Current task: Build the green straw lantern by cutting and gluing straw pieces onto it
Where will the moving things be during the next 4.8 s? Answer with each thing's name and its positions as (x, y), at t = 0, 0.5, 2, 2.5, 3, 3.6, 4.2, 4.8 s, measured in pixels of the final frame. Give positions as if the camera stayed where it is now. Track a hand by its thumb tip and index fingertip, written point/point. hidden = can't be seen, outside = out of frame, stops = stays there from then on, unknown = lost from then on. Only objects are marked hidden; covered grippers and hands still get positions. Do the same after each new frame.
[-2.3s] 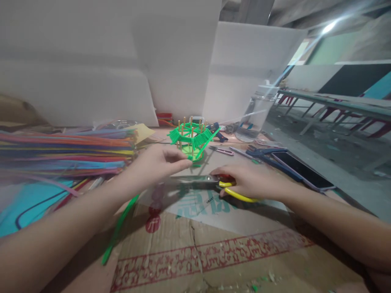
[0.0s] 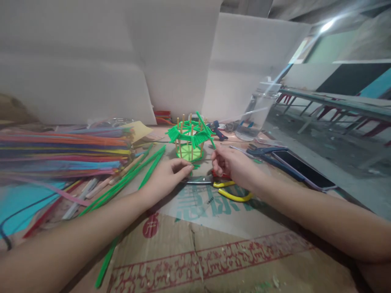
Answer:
long green fuzzy straw: (206, 131) (224, 150) (219, 126) (217, 131) (213, 130) (216, 130) (214, 141) (210, 141)
left hand: (194, 168)/(191, 173) (193, 168)/(191, 174) (194, 168)/(193, 172) (196, 173)/(197, 175) (196, 174)/(195, 177) (197, 176)/(197, 180) (194, 178)/(198, 179) (200, 182)/(198, 183)
right hand: (214, 145)/(213, 159) (224, 131)/(221, 133) (200, 170)/(199, 172) (196, 169)/(202, 172) (196, 171)/(199, 173) (194, 173)/(199, 174) (197, 166)/(202, 171) (194, 170)/(200, 174)

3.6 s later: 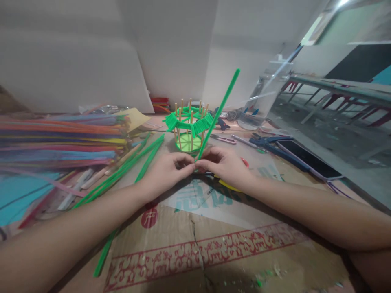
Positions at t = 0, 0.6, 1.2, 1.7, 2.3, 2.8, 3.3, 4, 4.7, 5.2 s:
long green fuzzy straw: (219, 114) (215, 126) (212, 127) (230, 124) (223, 128) (228, 120) (229, 122) (226, 122) (216, 120) (217, 120)

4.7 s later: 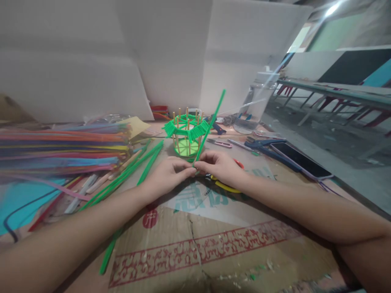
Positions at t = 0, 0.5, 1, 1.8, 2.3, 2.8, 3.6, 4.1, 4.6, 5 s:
scissors with red and yellow handles: (214, 179) (214, 179) (213, 176) (220, 155) (220, 164) (218, 169) (217, 169) (216, 167) (208, 170) (206, 172)
long green fuzzy straw: (210, 127) (211, 127) (211, 123) (199, 63) (208, 87) (217, 103) (208, 107) (189, 125) stops
short green straw piece: hidden hidden (191, 162) (175, 131) (178, 140) (184, 148) (184, 150) (187, 154) (188, 157) (188, 157)
left hand: (196, 170)/(197, 176) (196, 170)/(196, 175) (194, 166)/(193, 173) (179, 139)/(175, 149) (183, 147)/(174, 158) (184, 156)/(185, 162) (186, 158)/(186, 163) (186, 161)/(180, 168) (188, 161)/(183, 170) (190, 160)/(185, 171)
right hand: (193, 165)/(198, 169) (193, 163)/(198, 167) (214, 169)/(208, 164) (215, 167)/(210, 153) (221, 180)/(209, 166) (219, 185)/(207, 172) (214, 182)/(208, 172) (208, 180)/(210, 171) (214, 176)/(200, 166) (208, 151)/(203, 164)

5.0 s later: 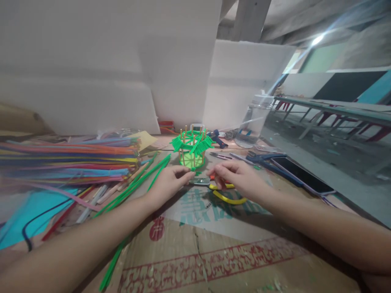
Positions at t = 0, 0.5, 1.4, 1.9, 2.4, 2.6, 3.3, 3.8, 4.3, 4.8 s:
scissors with red and yellow handles: (213, 185) (222, 188) stops
long green fuzzy straw: (197, 144) (195, 145) (193, 143) (194, 143) (203, 122) (212, 134) (180, 163) (168, 154) stops
right hand: (213, 165)/(208, 177) (193, 147)/(182, 158) (185, 149)/(177, 152) (185, 142)/(167, 149) (184, 154)/(173, 161) (200, 163)/(192, 167) (200, 183)/(198, 184) (204, 182)/(207, 181) (202, 156)/(200, 157) (201, 163)/(202, 164)

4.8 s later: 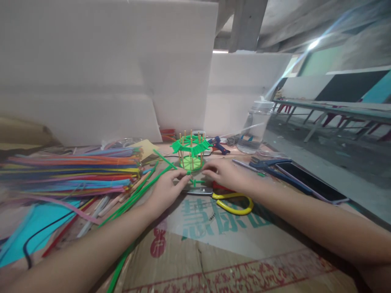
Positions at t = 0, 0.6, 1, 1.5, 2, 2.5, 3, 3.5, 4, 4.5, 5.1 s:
long green fuzzy straw: (169, 163) (174, 165) (179, 171) (206, 146) (209, 146) (209, 146) (199, 153) (196, 153) (204, 154) (209, 153) (212, 153)
short green straw piece: hidden hidden hidden (192, 179) (191, 176) (190, 174) (196, 183) (197, 183) (198, 182) stops
left hand: (190, 176)/(191, 180) (193, 182)/(194, 184) (196, 186)/(200, 186) (193, 183)/(195, 182) (190, 177)/(191, 183) (192, 177)/(193, 172) (196, 181)/(197, 181) (198, 183)/(197, 183) (200, 183)/(198, 184) (199, 186)/(199, 193) (197, 185)/(194, 184)
right hand: (203, 171)/(203, 172) (205, 188)/(204, 183) (196, 185)/(195, 188) (205, 174)/(204, 174) (204, 174)/(205, 178) (204, 177)/(202, 178) (198, 183)/(198, 186) (198, 184)/(197, 188) (198, 184)/(200, 188) (199, 181)/(201, 184) (199, 178)/(201, 181)

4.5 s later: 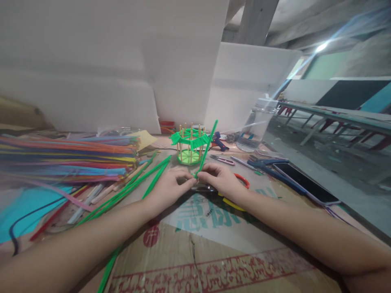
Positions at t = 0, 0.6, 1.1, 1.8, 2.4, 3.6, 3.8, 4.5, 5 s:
long green fuzzy straw: (208, 147) (212, 148) (211, 147) (211, 146) (208, 147) (204, 148) (202, 148) (198, 148) (207, 145)
short green straw piece: (195, 175) (197, 177) (194, 178) (194, 178) (197, 178) stops
left hand: (196, 180)/(195, 186) (194, 179)/(192, 177) (191, 175)/(190, 164) (181, 173)/(185, 163) (196, 180)/(195, 186) (200, 190)/(195, 187) (201, 189)/(194, 188) (200, 187)/(190, 192) (200, 187)/(196, 189)

